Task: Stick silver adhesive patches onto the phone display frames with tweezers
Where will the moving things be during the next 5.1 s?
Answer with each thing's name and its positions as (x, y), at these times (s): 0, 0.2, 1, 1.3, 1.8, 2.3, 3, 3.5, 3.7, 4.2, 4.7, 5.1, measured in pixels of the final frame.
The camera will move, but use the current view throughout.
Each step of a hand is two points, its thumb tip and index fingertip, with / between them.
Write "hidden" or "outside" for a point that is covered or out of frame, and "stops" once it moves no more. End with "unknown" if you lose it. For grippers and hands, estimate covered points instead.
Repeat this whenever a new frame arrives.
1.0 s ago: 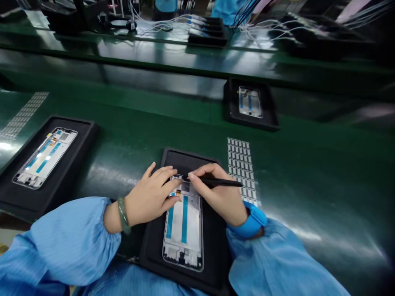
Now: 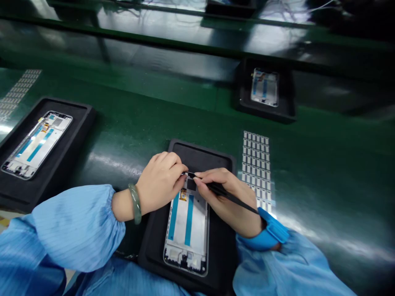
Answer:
black tweezers: (222, 192) (223, 192) (222, 192) (221, 193) (227, 188) (240, 183) (227, 179) (230, 182) (229, 184) (227, 187) stops
left hand: (184, 173)/(186, 172) (185, 172)/(186, 172) (184, 171)/(185, 172) (184, 172)/(185, 172) (185, 171)/(184, 172) (185, 171)/(184, 173) (190, 189)/(186, 172) stops
right hand: (197, 182)/(201, 182) (196, 180)/(201, 181) (196, 182)/(199, 182) (196, 184)/(198, 183) (198, 177)/(203, 177) (206, 171)/(214, 169) (199, 171)/(205, 167) (201, 172)/(206, 170) (200, 173)/(205, 171) (197, 175)/(202, 174) stops

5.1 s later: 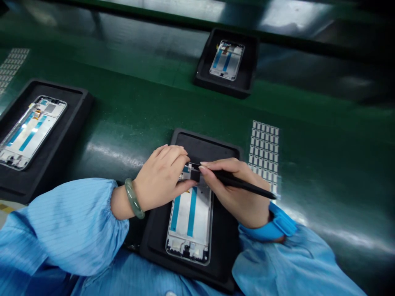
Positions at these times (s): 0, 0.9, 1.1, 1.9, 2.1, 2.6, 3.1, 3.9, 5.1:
black tweezers: (235, 182) (239, 183) (236, 182) (232, 182) (231, 182) (234, 178) (222, 153) (232, 163) (235, 169)
left hand: (193, 179)/(191, 165) (193, 179)/(191, 165) (193, 179)/(191, 164) (193, 181)/(190, 163) (194, 181)/(190, 163) (195, 182)/(190, 163) (194, 181)/(190, 162) (188, 162)/(186, 164) (188, 162)/(187, 164)
right hand: (201, 168)/(205, 167) (203, 171)/(207, 168) (200, 171)/(204, 169) (200, 174)/(203, 171) (199, 174)/(202, 172) (201, 170)/(206, 167) (195, 156)/(200, 152) (201, 159)/(205, 158) (200, 162)/(205, 161)

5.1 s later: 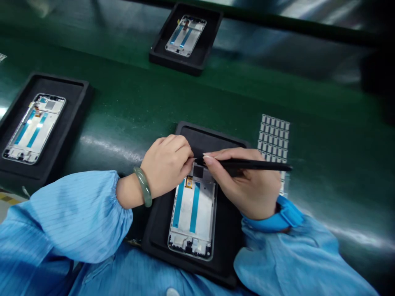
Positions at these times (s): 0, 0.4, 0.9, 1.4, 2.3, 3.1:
black tweezers: (243, 164) (242, 167) (242, 168) (242, 166) (240, 166) (253, 162)
right hand: (205, 157)/(211, 156) (204, 159)/(209, 158) (204, 159)/(210, 158) (204, 157)/(209, 156) (202, 158)/(208, 157) (212, 153)/(218, 151)

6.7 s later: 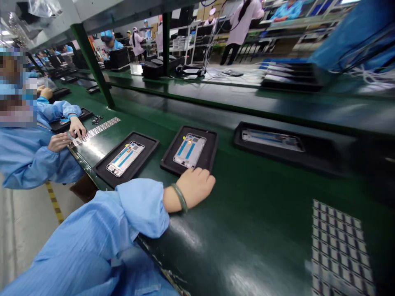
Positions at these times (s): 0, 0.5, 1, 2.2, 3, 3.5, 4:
black tweezers: hidden hidden outside outside outside (253, 202) (251, 205)
black tray with phone frame: (190, 151) (206, 219) (216, 231) stops
left hand: (210, 184)/(207, 184) outside outside/(284, 293) outside outside (202, 209)/(204, 199) (206, 212)/(208, 202)

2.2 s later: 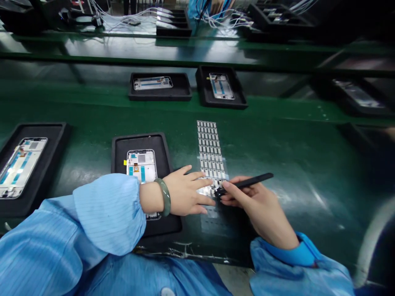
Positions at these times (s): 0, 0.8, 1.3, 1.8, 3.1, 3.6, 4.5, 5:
black tweezers: (246, 183) (244, 157) (159, 141) (159, 143) (156, 146) (172, 133) (154, 132) (77, 147)
black tray with phone frame: (142, 177) (142, 177) (142, 177) (142, 177) (142, 177) (142, 177) (106, 195) outside
black tray with phone frame: (21, 167) (21, 167) (21, 167) (21, 167) (21, 167) (21, 167) (21, 167) (35, 162)
left hand: (208, 212)/(214, 203) (197, 206)/(202, 190) (132, 168)/(131, 159) (135, 169)/(136, 159) (135, 168)/(142, 155) (134, 167)/(141, 153) (89, 176)/(83, 148) outside
right hand: (222, 182)/(229, 181) (229, 154)/(232, 157) (139, 140)/(152, 141) (140, 144)/(152, 146) (141, 147)/(151, 148) (160, 130)/(160, 132) (133, 141)/(146, 141) (71, 150)/(69, 148)

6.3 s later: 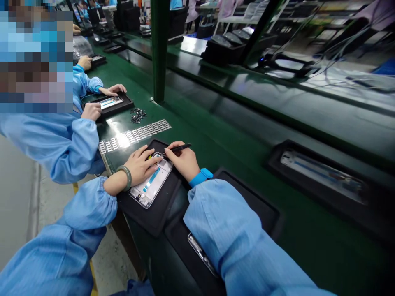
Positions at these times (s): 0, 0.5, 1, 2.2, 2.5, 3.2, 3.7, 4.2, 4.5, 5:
left hand: (156, 167)/(161, 159) (156, 167)/(161, 159) (157, 167)/(161, 158) (159, 166)/(162, 158) (159, 167)/(163, 158) (158, 167)/(162, 158) (158, 166)/(161, 157) (158, 166)/(161, 157) (157, 166)/(160, 159) (150, 163)/(152, 152)
right hand: (167, 150)/(168, 150) (167, 150)/(167, 152) (167, 151)/(166, 152) (167, 151)/(166, 150) (168, 150)/(169, 150) (166, 150)/(166, 151) (168, 148)/(169, 149) (169, 149)/(169, 150) (166, 150)/(165, 150) (183, 172)/(177, 171)

